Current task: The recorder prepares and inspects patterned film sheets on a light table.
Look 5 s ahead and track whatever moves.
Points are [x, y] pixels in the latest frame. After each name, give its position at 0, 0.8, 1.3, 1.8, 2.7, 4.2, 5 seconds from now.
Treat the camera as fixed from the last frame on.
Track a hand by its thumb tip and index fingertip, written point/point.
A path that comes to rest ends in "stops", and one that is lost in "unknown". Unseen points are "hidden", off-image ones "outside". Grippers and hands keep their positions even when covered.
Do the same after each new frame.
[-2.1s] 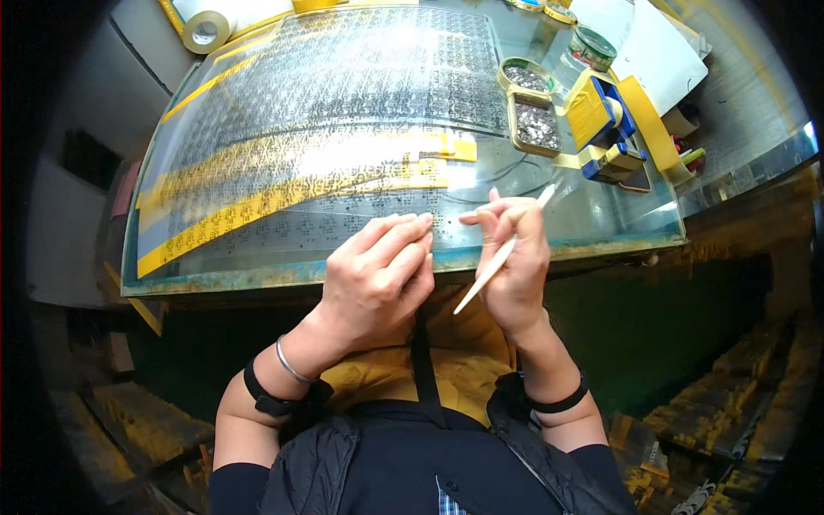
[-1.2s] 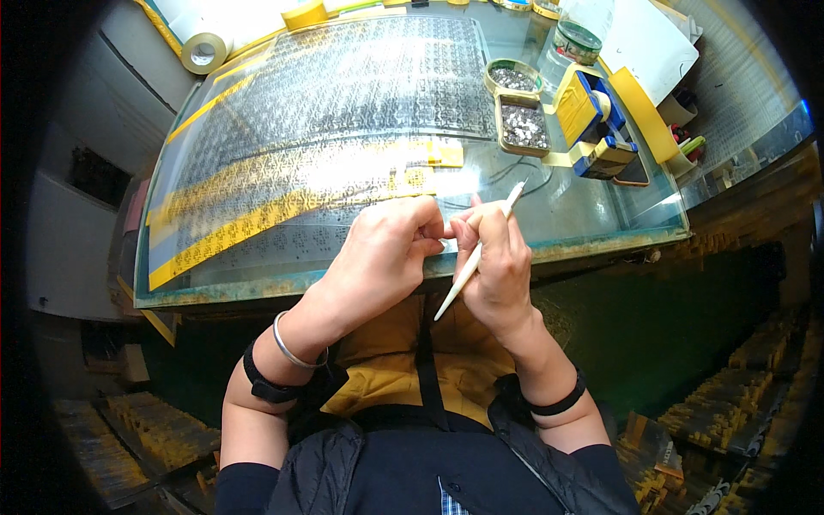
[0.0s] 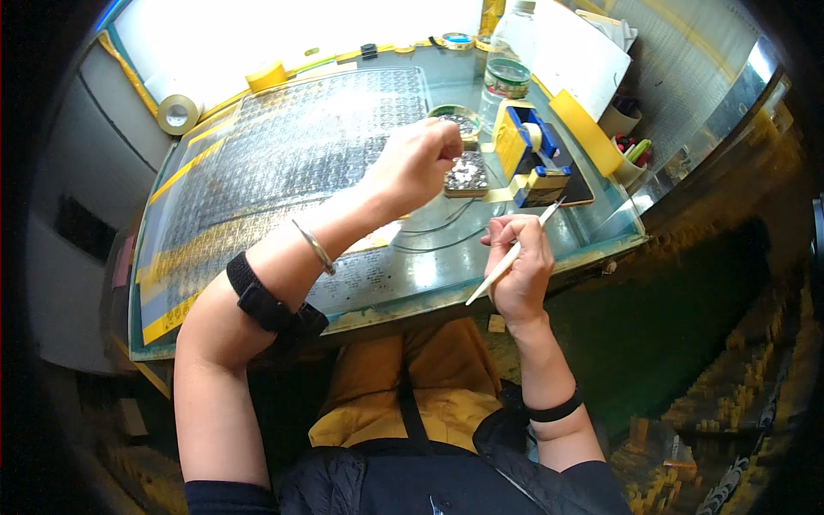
white-handled craft knife: [514, 252] [536, 263] [627, 296] [613, 301] [433, 299] [343, 300] [417, 291]
clear patterned film sheet: [277, 225] [277, 225] [277, 225] [277, 225] [204, 248] [226, 355] [274, 244]
left hand: [443, 158]/[450, 150] [321, 279]/[307, 245] [313, 288]/[295, 251] [368, 320]/[332, 245] [223, 345]/[205, 325] [234, 474]/[261, 461] [359, 350]/[351, 295]
right hand: [491, 225]/[502, 235] [513, 227]/[527, 234] [630, 267]/[635, 279] [618, 275]/[620, 277] [381, 308]/[404, 291] [319, 270]/[330, 265] [390, 266]/[411, 254]

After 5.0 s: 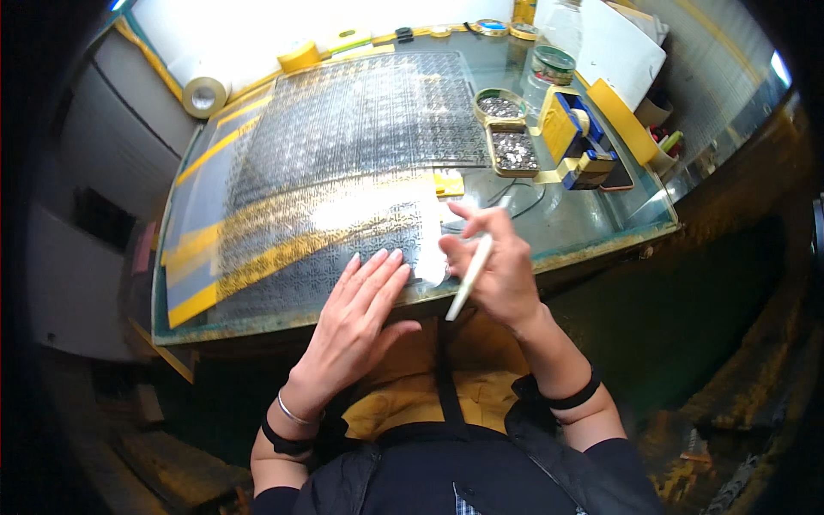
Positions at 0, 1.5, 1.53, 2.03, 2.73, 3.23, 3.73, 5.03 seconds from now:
white-handled craft knife: [474, 268] [471, 332] [469, 331] [492, 289] [457, 284] [471, 276] [469, 277] [473, 258]
clear patterned film sheet: [328, 219] [316, 231] [316, 231] [316, 231] [317, 214] stops
left hand: [409, 329]/[405, 272] [417, 319]/[413, 291] [417, 320]/[413, 292] [405, 286]/[404, 274] [408, 262]/[407, 255] [419, 307]/[414, 280] [424, 299]/[420, 283] [433, 263]/[423, 258]
right hand: [448, 242]/[466, 231] [445, 310]/[437, 300] [444, 310]/[436, 301] [441, 245]/[442, 236] [419, 276]/[432, 249] [427, 268]/[435, 252] [436, 262]/[448, 260] [453, 242]/[462, 240]

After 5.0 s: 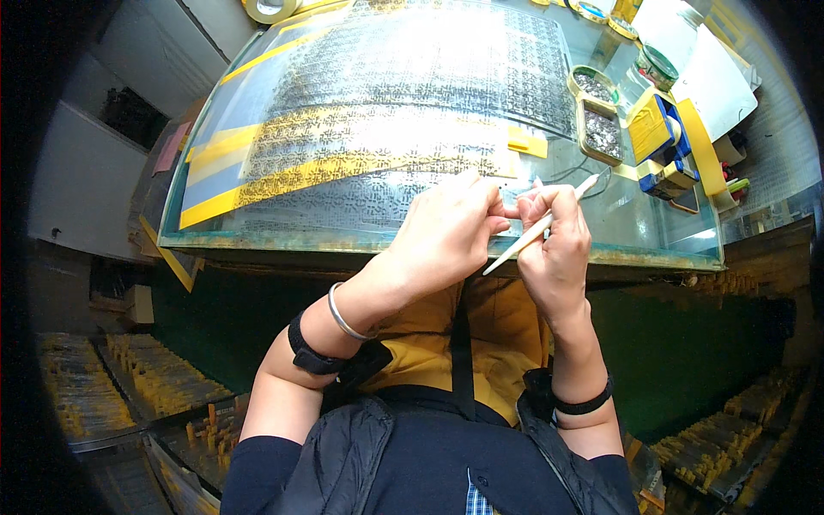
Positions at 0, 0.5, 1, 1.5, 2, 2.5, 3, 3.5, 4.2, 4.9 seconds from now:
white-handled craft knife: [541, 227] [543, 224] [538, 225] [664, 278] [681, 303] [688, 316] [592, 245] [591, 245] [579, 301] [560, 296]
left hand: [496, 219]/[488, 210] [502, 220]/[492, 212] [497, 221]/[486, 211] [463, 199]/[460, 198] [467, 205]/[460, 201] [469, 204]/[462, 201] [601, 132]/[587, 125] [578, 145]/[577, 135] [480, 284]/[494, 236] [480, 272]/[496, 233]
right hand: [524, 204]/[536, 204] [524, 204]/[537, 205] [522, 205]/[534, 206] [677, 243]/[680, 246] [689, 281]/[688, 291] [707, 296]/[710, 292] [576, 215]/[587, 199] [582, 211]/[594, 197] [542, 274]/[539, 250] [529, 269]/[532, 258]

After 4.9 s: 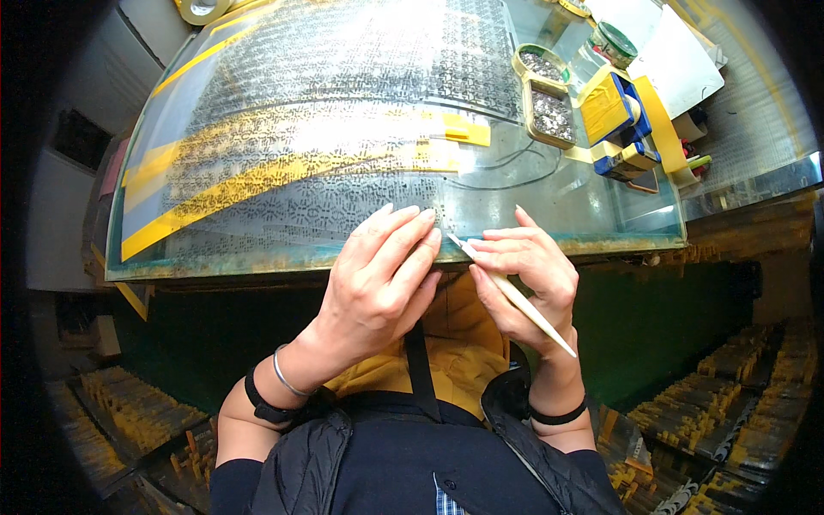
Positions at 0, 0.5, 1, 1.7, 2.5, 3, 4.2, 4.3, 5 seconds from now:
white-handled craft knife: [512, 295] [496, 299] [532, 259] [492, 243] [513, 238] [511, 236] [527, 240] [526, 240] [660, 320]
left hand: [424, 275]/[436, 233] [431, 274]/[434, 237] [430, 232]/[429, 221] [430, 215]/[434, 206] [442, 197]/[437, 187] [448, 204]/[441, 193] [444, 214]/[439, 205] [443, 213]/[439, 203] [438, 201]/[433, 197]
right hand: [476, 268]/[478, 257] [467, 266]/[469, 260] [500, 203]/[493, 185] [444, 231]/[464, 197] [463, 214]/[483, 188] [465, 217]/[484, 189] [466, 211]/[500, 201] [466, 210]/[499, 201] [665, 289]/[671, 301]

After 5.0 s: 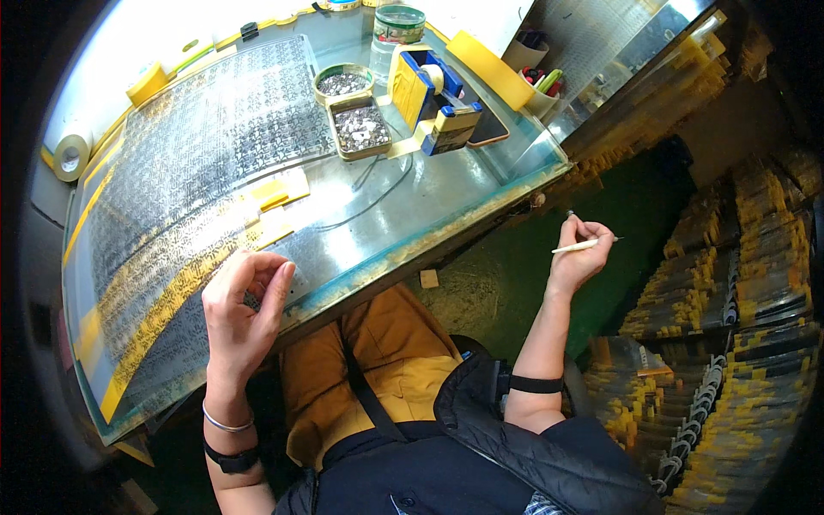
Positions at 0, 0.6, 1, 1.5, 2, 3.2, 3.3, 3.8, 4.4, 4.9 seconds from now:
white-handled craft knife: [582, 245] [552, 235] [558, 250] [303, 308] [324, 335] [350, 297] [362, 275] [263, 241] [398, 225] [395, 235]
clear patterned film sheet: [187, 264] [187, 264] [187, 264] [165, 280] [166, 306] [139, 341] [101, 335] [87, 301] [141, 187] [136, 181]
left hand: [286, 269]/[280, 268] [284, 273]/[280, 271] [289, 271]/[283, 269] [138, 372]/[116, 361] [126, 430]/[126, 427] [124, 443]/[115, 427] [106, 449]/[96, 432] [96, 412]/[94, 394] [135, 245]/[148, 240] [144, 226]/[162, 215]
right hand: [571, 214]/[584, 222] [538, 202]/[548, 207] [552, 208]/[558, 211] [286, 341]/[263, 289] [304, 340]/[296, 336] [327, 315]/[309, 292] [330, 284]/[317, 253] [242, 252]/[255, 215] [353, 206]/[355, 192] [350, 217]/[353, 201]

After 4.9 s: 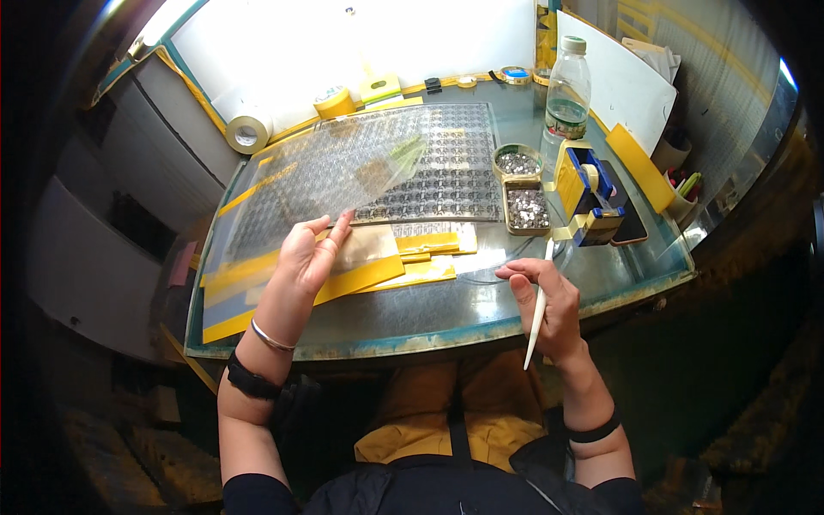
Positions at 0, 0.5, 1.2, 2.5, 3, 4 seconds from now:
white-handled craft knife: [539, 304] [538, 305] [560, 289] hidden hidden hidden
clear patterned film sheet: [322, 180] [320, 181] [310, 222] [327, 318] [340, 318] [379, 359]
black-bordered patterned film sheet: [399, 165] [397, 156] [364, 224] [343, 325] [364, 303] [393, 333]
left hand: [324, 220]/[341, 217] [331, 213]/[336, 214] [247, 277]/[247, 276] [309, 372]/[322, 381] [391, 431]/[409, 418] [208, 338]/[213, 339]
right hand: [509, 279]/[515, 267] [509, 280]/[512, 271] [541, 258]/[558, 247] [435, 346]/[417, 359] [432, 362]/[430, 329] [518, 355]/[511, 323]

